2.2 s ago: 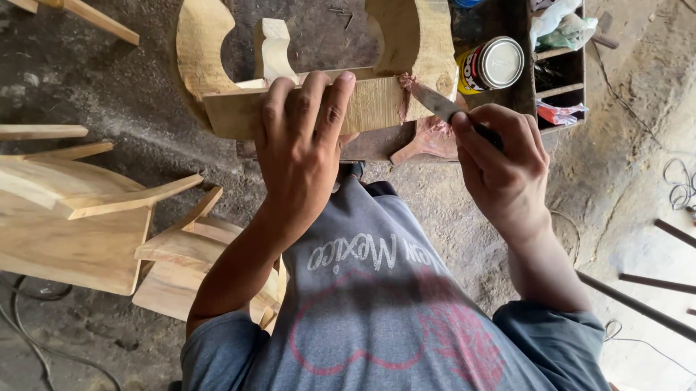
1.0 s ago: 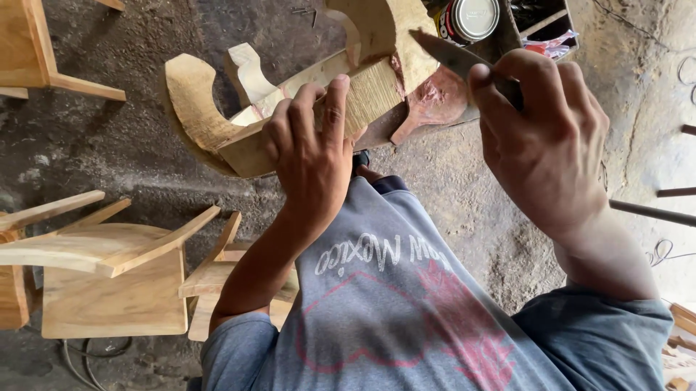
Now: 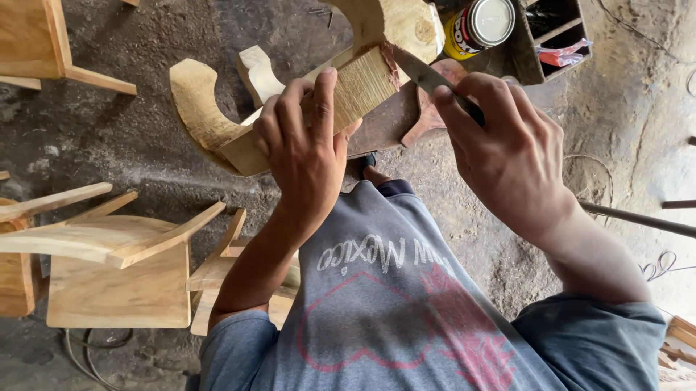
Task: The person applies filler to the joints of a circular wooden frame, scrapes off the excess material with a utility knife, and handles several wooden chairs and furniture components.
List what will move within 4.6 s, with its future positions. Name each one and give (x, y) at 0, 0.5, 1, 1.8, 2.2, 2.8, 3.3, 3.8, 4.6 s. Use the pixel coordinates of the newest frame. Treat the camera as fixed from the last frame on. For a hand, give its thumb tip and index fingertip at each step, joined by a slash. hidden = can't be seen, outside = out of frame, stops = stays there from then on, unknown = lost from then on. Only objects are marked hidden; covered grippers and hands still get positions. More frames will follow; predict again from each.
circular wooden frame with curved legs: (321, 81) (331, 73) (338, 69) (347, 66) (348, 65) (348, 67) (350, 64) (358, 67) (365, 50)
knife with black handle: (437, 85) (421, 100) (407, 95) (422, 100) (438, 104) (401, 112) (445, 84) (471, 60) (436, 36)
left hand: (359, 127)/(327, 71) (365, 124)/(331, 79) (360, 126)/(330, 80) (363, 121)/(332, 74) (361, 116)/(330, 73) (363, 118)/(329, 75) (361, 117)/(332, 74) (367, 120)/(340, 76) (354, 91)/(334, 27)
right hand: (443, 102)/(437, 86) (432, 144)/(423, 108) (410, 136)/(407, 97) (423, 132)/(421, 101) (440, 134)/(439, 110) (418, 150)/(409, 122) (437, 106)/(433, 89) (469, 84)/(468, 67) (455, 65)/(448, 44)

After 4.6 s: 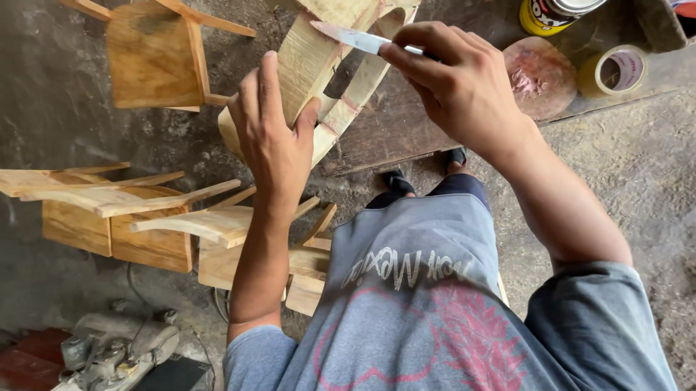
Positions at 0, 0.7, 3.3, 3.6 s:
circular wooden frame with curved legs: (315, 67) (357, 42) hidden hidden
knife with black handle: (375, 45) (382, 58) (401, 121) (384, 116)
left hand: (318, 107)/(268, 54) (328, 100)/(289, 49) unknown
right hand: (411, 71)/(387, 52) (391, 70)/(388, 56) (417, 127)/(407, 117) (400, 126)/(392, 117)

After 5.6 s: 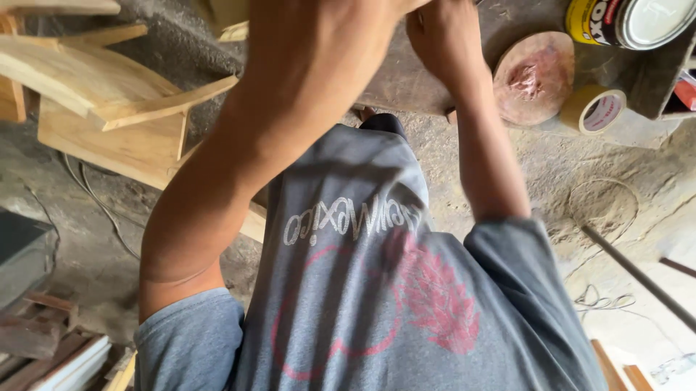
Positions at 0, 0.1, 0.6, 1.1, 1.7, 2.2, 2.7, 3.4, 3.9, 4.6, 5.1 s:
circular wooden frame with curved legs: (226, 15) outside outside (418, 7) (462, 12) (477, 6) (471, 6) (443, 6) outside outside outside
knife with black handle: hidden (441, 49) (539, 118) (539, 111) (538, 42) (550, 28) (580, 51) outside (640, 51) (581, 24) (552, 21)
left hand: (403, 53)/(406, 12) (383, 52)/(382, 9) (327, 40)/outside (381, 51)/outside (413, 30)/outside (415, 34)/outside (417, 34)/outside (418, 29)/outside (413, 26)/outside (401, 21)/outside (406, 21)/outside
right hand: (414, 9)/(404, 3) (462, 62)/(456, 51) (536, 142)/(543, 131) (538, 135)/(540, 123) (536, 64)/(564, 61) (534, 28)/(552, 33) (561, 72)/(585, 70) outside (655, 98)/(653, 82) (578, 48)/(602, 36) (547, 34)/(568, 28)

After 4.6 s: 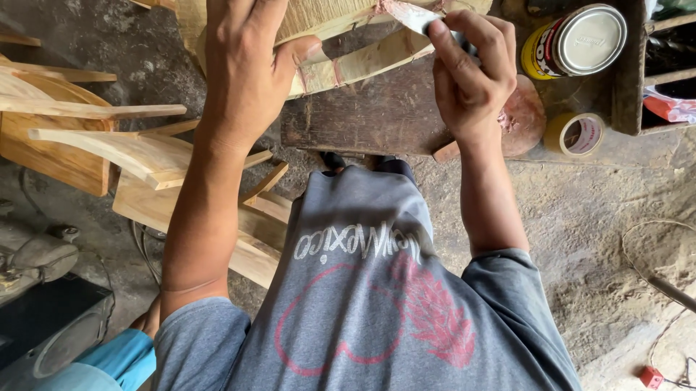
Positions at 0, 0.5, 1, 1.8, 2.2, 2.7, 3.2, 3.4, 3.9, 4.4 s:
circular wooden frame with curved legs: (326, 22) (329, 24) (332, 21) (332, 22) (330, 22) (327, 21) (325, 19) (321, 17) (316, 18) (311, 22)
knife with black handle: (426, 24) (416, 30) (430, 24) (430, 28) (417, 18) (395, 47) (428, 30) (419, 32) (418, 35) (427, 35)
left hand: (313, 45)/outside (314, 43)/outside (315, 43)/outside (316, 40)/outside (318, 40)/outside (315, 39)/outside (319, 58)/outside (318, 58)/outside (313, 58)/outside (314, 64)/outside
right hand: (444, 44)/(430, 23) (428, 44)/(414, 26) (446, 44)/(433, 24) (447, 49)/(433, 32) (436, 39)/(425, 23) (415, 62)/(403, 47) (463, 58)/(444, 36) (442, 64)/(423, 42) (448, 68)/(423, 44) (447, 50)/(429, 43)

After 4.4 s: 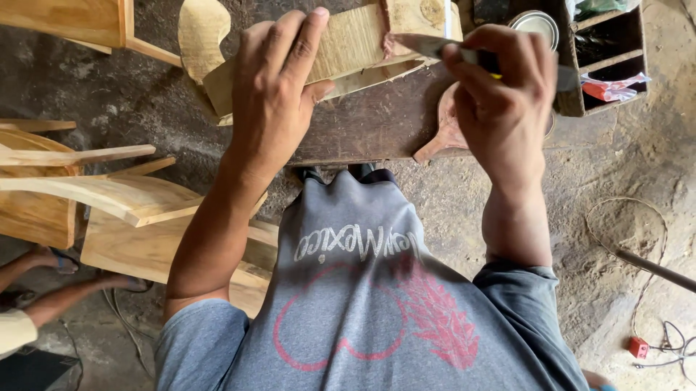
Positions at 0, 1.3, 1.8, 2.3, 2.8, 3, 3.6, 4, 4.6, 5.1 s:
circular wooden frame with curved legs: (332, 48) (338, 44) (342, 43) (339, 42) (341, 49) stops
knife with black handle: (444, 49) (437, 69) (414, 65) (407, 82) (435, 44) (433, 51) (444, 28) (431, 57) (452, 50) (441, 57)
right hand: (461, 60)/(447, 56) (443, 84)/(439, 66) (418, 80)/(411, 62) (429, 93)/(420, 78) (464, 58)/(444, 45) (462, 66)/(447, 56) (478, 38)/(461, 32) (451, 76)/(443, 53) (466, 65)/(453, 49) (466, 73)/(449, 64)

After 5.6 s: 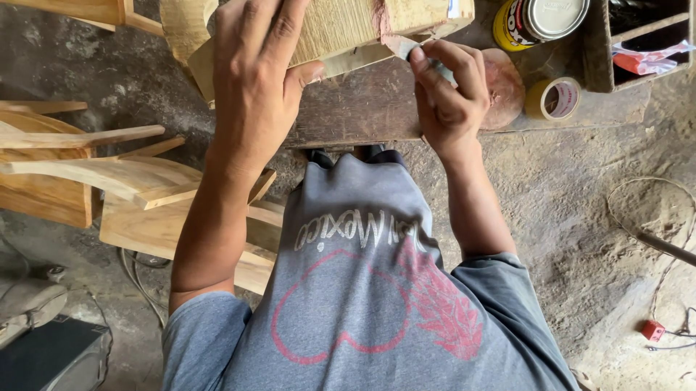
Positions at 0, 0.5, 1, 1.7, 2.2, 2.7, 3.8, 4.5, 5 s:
circular wooden frame with curved legs: (326, 33) (334, 33) (327, 30) (317, 42) (306, 80) (307, 68) (368, 96) (370, 121) (392, 87)
knife with black handle: (415, 54) (423, 54) (425, 24) (465, 59) (479, 136) (483, 107) (464, 109) (459, 40) (500, 4)
left hand: (320, 69)/outside (324, 69)/outside (324, 74)/outside (327, 88)/(303, 21) (339, 137)/(339, 99) (316, 139)/(312, 114) (303, 132)/(285, 128) (312, 169)/(292, 153) (311, 135)/(300, 116)
right hand: (419, 68)/(410, 54) (432, 66)/(422, 55) (458, 42)/(438, 26) (480, 69)/(474, 51) (483, 129)/(496, 117) (471, 89)/(462, 90) (435, 77)/(424, 84) (453, 63)/(442, 65) (483, 27)/(480, 29)

